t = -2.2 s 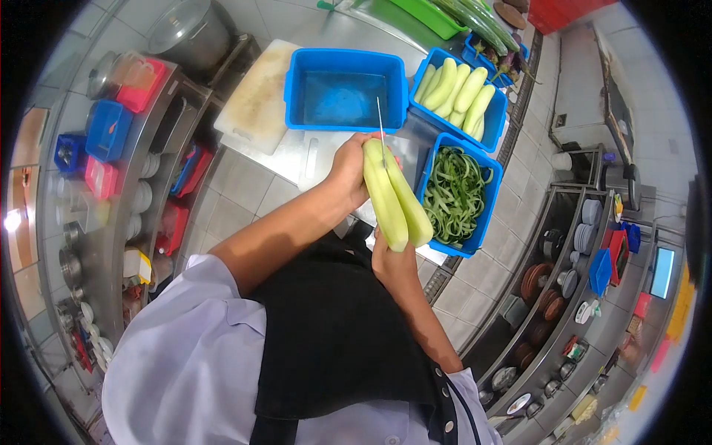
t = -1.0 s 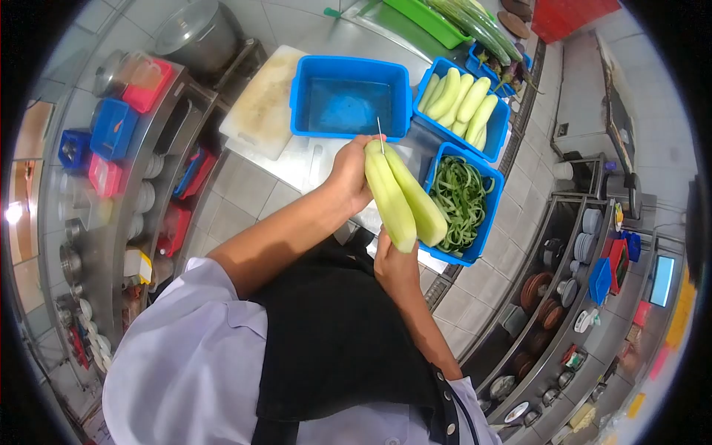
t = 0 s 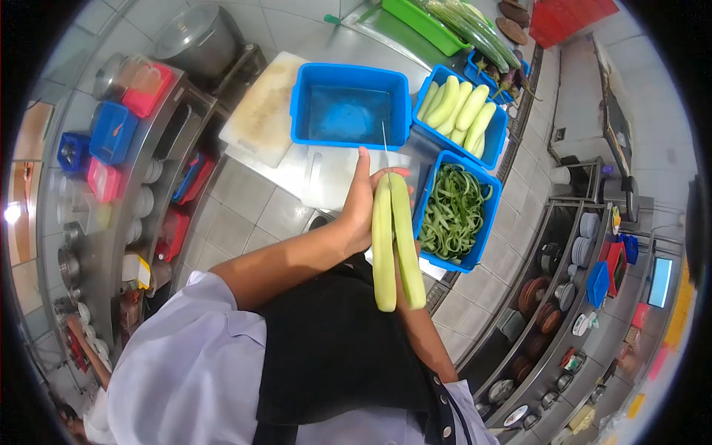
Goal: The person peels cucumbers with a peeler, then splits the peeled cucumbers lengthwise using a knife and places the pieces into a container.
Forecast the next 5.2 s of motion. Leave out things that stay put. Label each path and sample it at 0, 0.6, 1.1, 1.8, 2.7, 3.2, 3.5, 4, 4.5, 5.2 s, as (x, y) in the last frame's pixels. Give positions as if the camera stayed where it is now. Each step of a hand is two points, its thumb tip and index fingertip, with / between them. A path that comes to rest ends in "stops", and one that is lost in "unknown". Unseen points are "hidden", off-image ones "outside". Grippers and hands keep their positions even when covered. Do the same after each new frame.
green-handled kitchen knife: (386, 154) (385, 154) (390, 159) (372, 159) (361, 168) (359, 167) (366, 158) (418, 150) (396, 177) (398, 207)
peeled cucumber half: (383, 243) (384, 243) (387, 252) (380, 252) (372, 237) (365, 229) (366, 228) (358, 211) (365, 202) (330, 201)
peeled cucumber half: (406, 243) (384, 247) (368, 262) (287, 306) (272, 245) (255, 236) (252, 231) (283, 200) (379, 199) (392, 200)
left hand: (361, 150)/(406, 171) (415, 196)/(407, 171) (416, 206)/(405, 182) (400, 212)/(396, 207) (389, 228)/(389, 231) (384, 211)/(384, 227) (385, 212)/(383, 225) (382, 194)/(374, 196) (379, 193)/(374, 191) (328, 176)/(339, 189)
right hand: (376, 236)/(385, 221) (380, 240)/(385, 227) (381, 236)/(387, 226) (391, 216)/(398, 214) (383, 236)/(394, 229) (380, 226)/(397, 223) (384, 217)/(399, 218) (415, 186)/(417, 191) (370, 214)/(384, 198) (384, 203)/(379, 206)

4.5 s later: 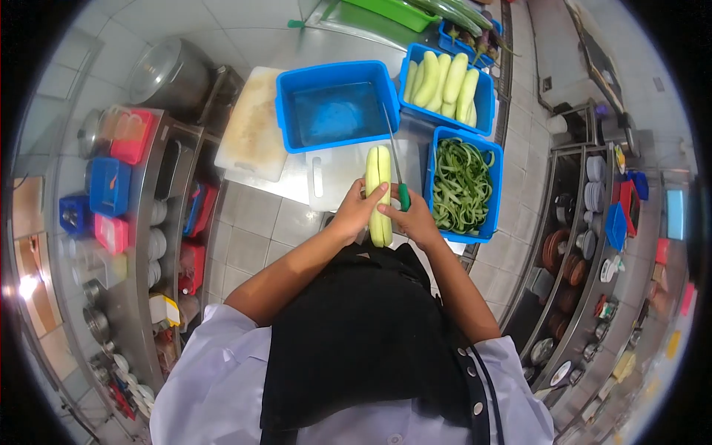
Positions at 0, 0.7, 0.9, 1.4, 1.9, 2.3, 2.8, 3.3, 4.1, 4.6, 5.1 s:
green-handled kitchen knife: (397, 165) (405, 193) (404, 184) (415, 170) (412, 160) (407, 176) (353, 127) (342, 120) (374, 103) (367, 105) (394, 82)
peeled cucumber half: (373, 196) (337, 202) (323, 199) (324, 160) (330, 152) (332, 140) (332, 102) (329, 95) (306, 64) (330, 73) (338, 106)
peeled cucumber half: (385, 196) (398, 192) (388, 183) (378, 179) (386, 152) stops
left hand: (384, 184)/(378, 183) (330, 178)/(344, 188) (313, 171)/(331, 181) (322, 136)/(334, 145) (326, 129)/(337, 138) (324, 116)/(337, 122) (324, 79)/(335, 87) (320, 71)/(334, 76) (281, 17)/(315, 10) (303, 29)/(332, 23) (318, 76)/(332, 75)
right hand: (380, 206)/(390, 187) (390, 192)/(386, 196) (389, 182)/(386, 189) (394, 188)/(403, 187) (395, 178)/(401, 181) (404, 216)/(396, 220) (371, 179)/(368, 191) (358, 169)/(358, 184) (390, 150)/(360, 169) (359, 151)/(345, 164) (374, 129)/(370, 143)

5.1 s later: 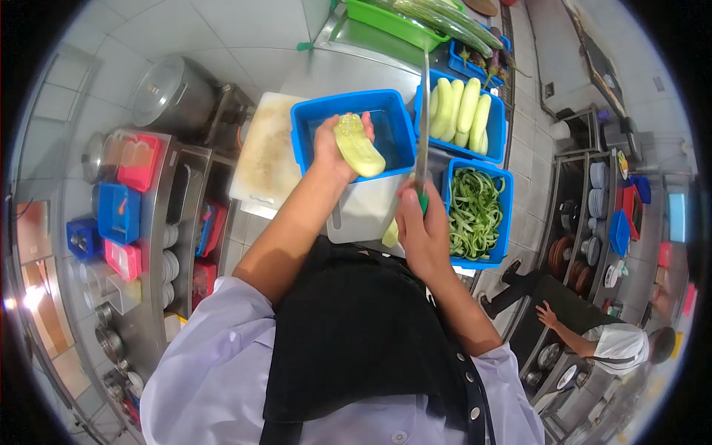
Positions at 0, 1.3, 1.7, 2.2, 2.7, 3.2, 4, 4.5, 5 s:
green-handled kitchen knife: (424, 139) (360, 167) (364, 151) (366, 146) (373, 142) (373, 139) (363, 139) (350, 135) (352, 134)
peeled cucumber half: (358, 146) (341, 129) (361, 137) (364, 139) (377, 150) (381, 160) (383, 173) (377, 167) (389, 181)
left hand: (337, 113)/(352, 113) (318, 98)/(329, 91) (339, 103)/(351, 98) (342, 102)/(350, 101) (345, 103)/(360, 102) (353, 117)/(371, 114) (353, 129)/(369, 127) (345, 134)/(359, 126) (350, 143)/(368, 135)
right hand: (405, 191)/(400, 200) (381, 227)/(377, 236) (381, 209)/(379, 218) (384, 208)/(382, 216) (390, 200)/(386, 206) (386, 195)/(383, 192) (382, 195)/(380, 195) (378, 200)/(377, 207) (379, 205)/(373, 194)

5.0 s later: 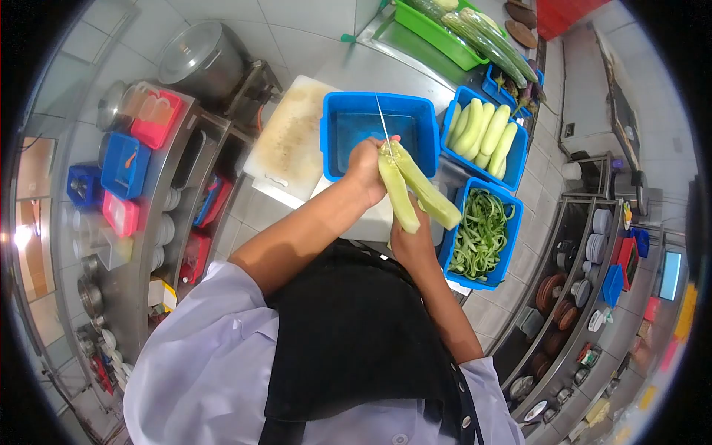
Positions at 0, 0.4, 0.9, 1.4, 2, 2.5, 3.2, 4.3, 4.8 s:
green-handled kitchen knife: (386, 133) (384, 133) (375, 129) (372, 132) (349, 114) (358, 114) (434, 133) (498, 231) (483, 230)
peeled cucumber half: (411, 187) (413, 189) (409, 181) (412, 189) (399, 160) (393, 165) (381, 143) (381, 117) (354, 117)
left hand: (380, 141)/(399, 138) (379, 143)/(398, 141) (371, 135)/(387, 131) (373, 147)/(389, 142) (354, 130)/(372, 124) (355, 124)/(371, 122) (381, 129)/(375, 132) (387, 127)/(377, 109) (427, 232)/(418, 201)
right hand: (398, 208)/(394, 196) (394, 201)/(395, 188) (390, 202)/(388, 195) (387, 193)/(385, 176) (364, 152)/(367, 133) (364, 157)/(368, 143) (434, 166)/(420, 182) (485, 258)/(469, 260) (464, 255)/(456, 262)

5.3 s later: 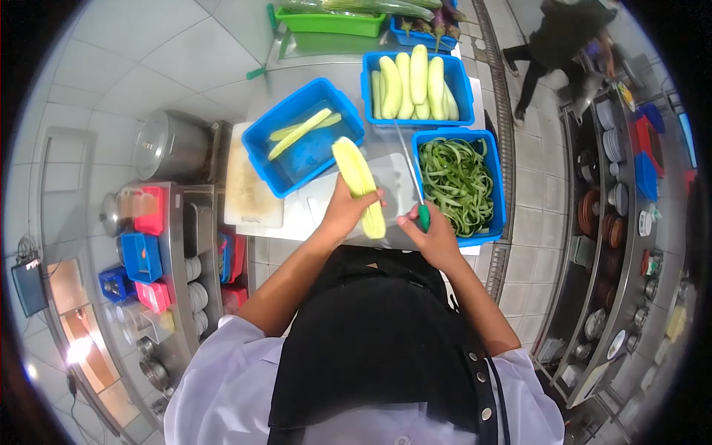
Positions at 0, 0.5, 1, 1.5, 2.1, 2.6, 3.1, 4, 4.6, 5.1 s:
green-handled kitchen knife: (414, 178) (340, 162) (300, 162) (308, 162) (312, 153) (316, 140) (319, 138) (310, 141) (317, 131) (307, 126)
peeled cucumber half: (360, 187) (313, 172) (307, 143) (306, 139) (322, 144) (332, 156) (330, 158) (329, 165) (343, 184) (342, 196)
left hand: (380, 192)/(369, 178) (279, 133)/(311, 126) (279, 122)/(298, 112) (273, 118)/(293, 107) (288, 120)/(305, 111) (301, 122)/(319, 119) (284, 121)/(316, 112) (288, 131)/(303, 127) (299, 136)/(318, 132) (307, 140)/(330, 138)
right hand: (401, 219)/(414, 217) (324, 216)/(342, 218) (317, 218)/(320, 233) (322, 217)/(326, 231) (324, 205)/(329, 215) (329, 194)/(334, 197) (336, 198)/(338, 207) (329, 205)/(333, 205) (334, 204)/(334, 185) (336, 193)/(332, 161)

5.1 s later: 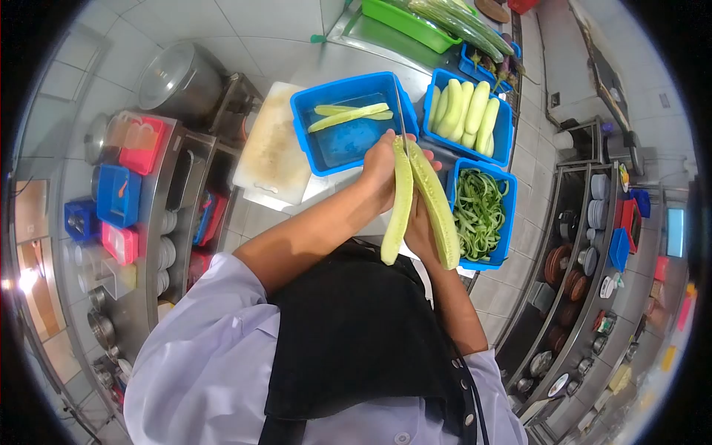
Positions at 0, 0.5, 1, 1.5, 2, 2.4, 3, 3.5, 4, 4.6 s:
green-handled kitchen knife: (402, 120) (380, 110) (352, 109) (355, 122) (393, 126) (420, 194) (452, 304) (444, 333) stops
peeled cucumber half: (418, 200) (398, 196) (374, 179) (344, 169) (321, 160) (359, 125) hidden hidden hidden hidden
left hand: (390, 132)/(414, 140) (373, 124)/(403, 135) (375, 126)/(389, 143) (360, 142)/(367, 158) (344, 137)/(340, 158) (370, 140)/(377, 115) (379, 149)/(391, 129) (378, 141)/(385, 123) (377, 137)/(381, 119) (375, 133)/(376, 117)
right hand: (407, 195)/(415, 164) (390, 191)/(394, 161) (378, 157)/(381, 155) (379, 154)/(397, 154) (408, 146)/(422, 155) (410, 205)/(405, 196) (440, 318)/(428, 309) (425, 350)/(416, 339) stops

